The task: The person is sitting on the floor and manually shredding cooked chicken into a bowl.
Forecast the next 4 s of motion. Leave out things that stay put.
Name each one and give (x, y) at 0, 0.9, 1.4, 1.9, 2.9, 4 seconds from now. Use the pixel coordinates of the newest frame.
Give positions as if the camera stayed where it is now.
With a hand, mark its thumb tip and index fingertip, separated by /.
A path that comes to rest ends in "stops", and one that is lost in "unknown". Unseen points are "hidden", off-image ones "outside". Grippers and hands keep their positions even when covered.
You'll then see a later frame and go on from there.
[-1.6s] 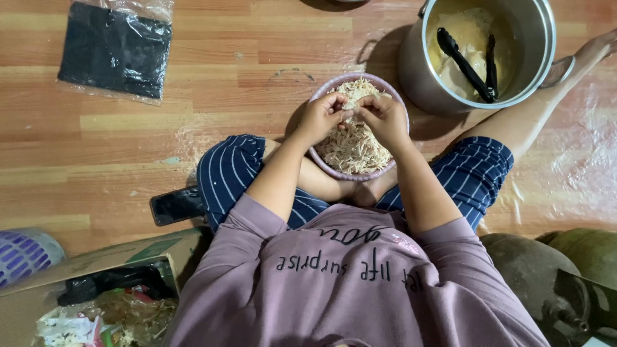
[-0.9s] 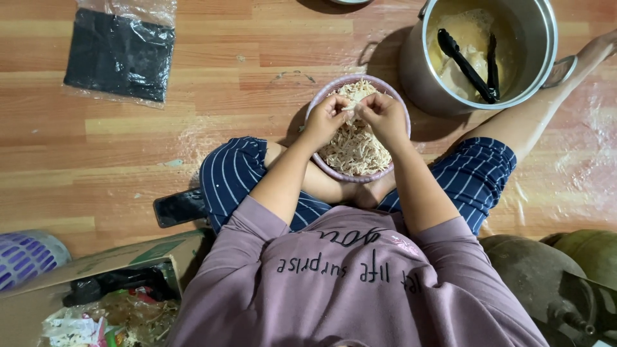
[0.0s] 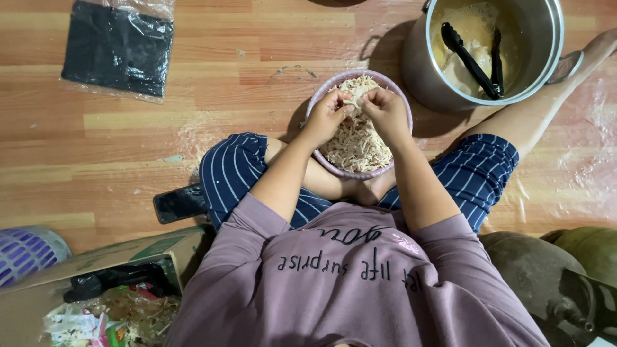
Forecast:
piece of cooked chicken: (354, 103) (370, 110) (398, 109) (386, 107) hidden (366, 114)
left hand: (354, 108)/(352, 98) (365, 118)/(363, 108) (394, 116)/(392, 110) (379, 113)/(373, 105) (328, 135)/(328, 131) (359, 108)/(362, 104)
right hand: (360, 103)/(357, 99) (386, 107)/(383, 106) (411, 106)/(408, 102) (406, 103)/(401, 105) (394, 104)/(390, 100) (372, 124)/(366, 109)

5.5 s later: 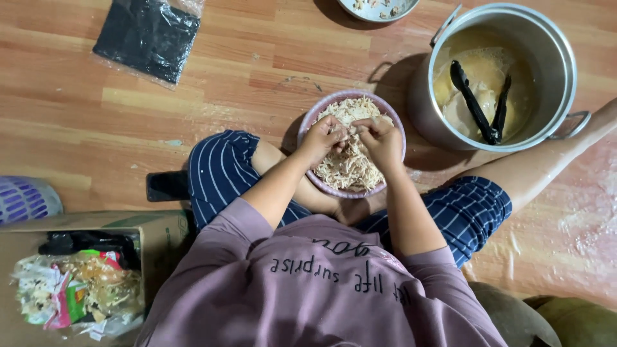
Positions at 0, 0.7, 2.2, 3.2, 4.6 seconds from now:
round metal plate with bones: (379, 9) outside (304, 34) stops
piece of cooked chicken: (351, 132) (329, 117) (327, 129) (333, 138) (330, 112)
left hand: (345, 133)/(341, 131) (335, 123)/(337, 113) (322, 136)/(333, 127) (328, 140)/(334, 122) (329, 111)/(325, 101)
right hand: (362, 131)/(355, 122) outside (366, 120)/(368, 113) (375, 135)/(380, 127) (369, 137)/(372, 124)

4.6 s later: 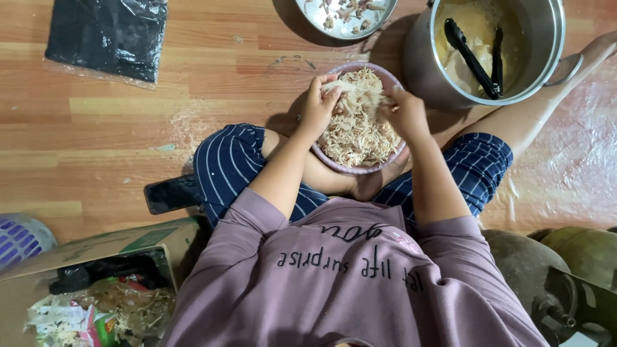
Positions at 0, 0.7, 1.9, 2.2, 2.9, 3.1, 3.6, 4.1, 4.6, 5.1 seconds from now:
piece of cooked chicken: (343, 91) (340, 99) (345, 102) (347, 106) (344, 103) (342, 106) (330, 88) (339, 93) (347, 98) (347, 98)
left hand: (343, 89)/(337, 79) (342, 104)/(348, 91) (350, 105)/(348, 102) (345, 100)/(348, 99) (347, 103)/(347, 101) (348, 106)/(347, 103) (329, 91)/(327, 76) (336, 92)/(331, 78) (354, 100)/(351, 93) (347, 92)/(344, 87)
right hand: (382, 110)/(384, 97) (366, 122)/(376, 105) (366, 97)/(367, 91) (357, 104)/(359, 99) (358, 105)/(355, 101) (354, 108)/(357, 105) (336, 126)/(353, 112) (375, 98)/(380, 89) (354, 105)/(355, 91) (352, 106)/(356, 95)

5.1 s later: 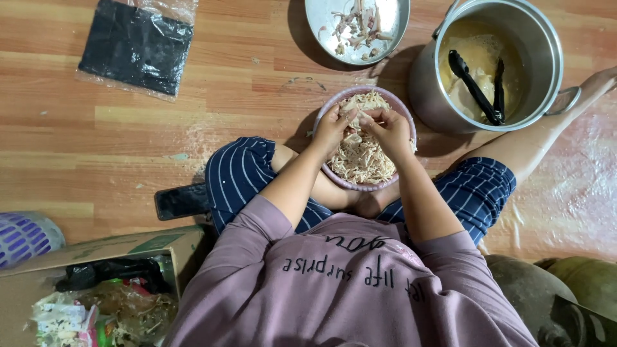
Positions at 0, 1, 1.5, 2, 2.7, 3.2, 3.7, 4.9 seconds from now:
left hand: (357, 110)/(354, 105) (363, 126)/(362, 127) (363, 118)/(358, 115) (360, 119)/(356, 117) (358, 128)/(359, 120) (362, 126)/(358, 114) (359, 123)/(350, 113) (362, 127)/(356, 114)
right hand: (360, 123)/(364, 113) (368, 116)/(370, 114) (362, 124)/(366, 120) (365, 126)/(369, 114) (368, 120)/(365, 114) (377, 121)/(371, 117) (374, 121)/(372, 119) (384, 119)/(380, 111)

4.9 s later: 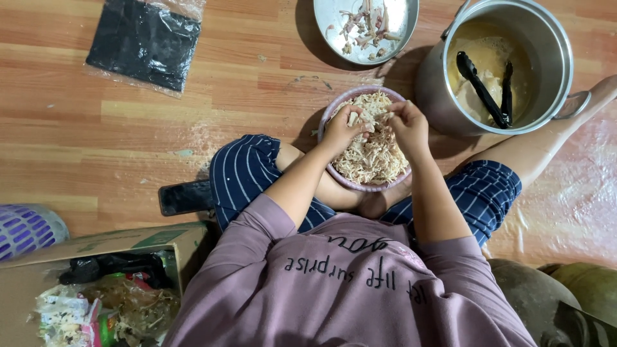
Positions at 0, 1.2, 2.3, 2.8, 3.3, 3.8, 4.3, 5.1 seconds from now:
right hand: (391, 118)/(387, 109) (375, 125)/(375, 120) (375, 122)/(377, 119) (377, 121)/(375, 120) (373, 128)/(370, 120) (368, 127)/(372, 124) (369, 128)/(368, 125) (379, 122)/(379, 120)

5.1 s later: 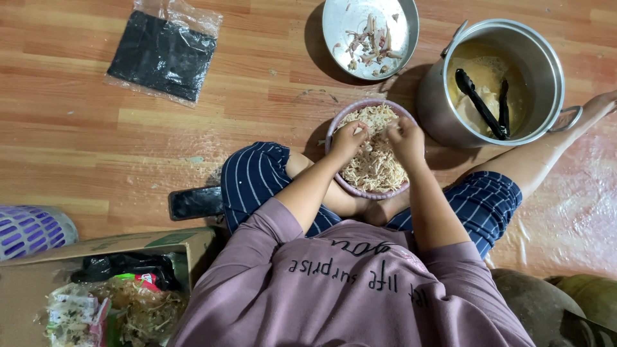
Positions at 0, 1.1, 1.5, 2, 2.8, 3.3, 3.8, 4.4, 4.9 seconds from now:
piece of cooked chicken: (362, 131) (357, 127) (368, 124) (369, 123) (371, 121) stops
left hand: (366, 133)/(369, 131) (352, 122)/(354, 119) (369, 122)/(370, 124) (376, 127)/(373, 121) (380, 125)/(376, 118) (376, 121)/(375, 120) (381, 123)/(377, 113) (379, 126)/(379, 127) (384, 127)/(380, 121)
right hand: (386, 131)/(386, 129) (362, 136)/(368, 126) (372, 128)/(376, 124) (383, 129)/(384, 127) (381, 129)/(381, 126) (384, 123)/(382, 122) (391, 125)/(392, 127) (390, 129)/(391, 131) (391, 129)/(388, 123)

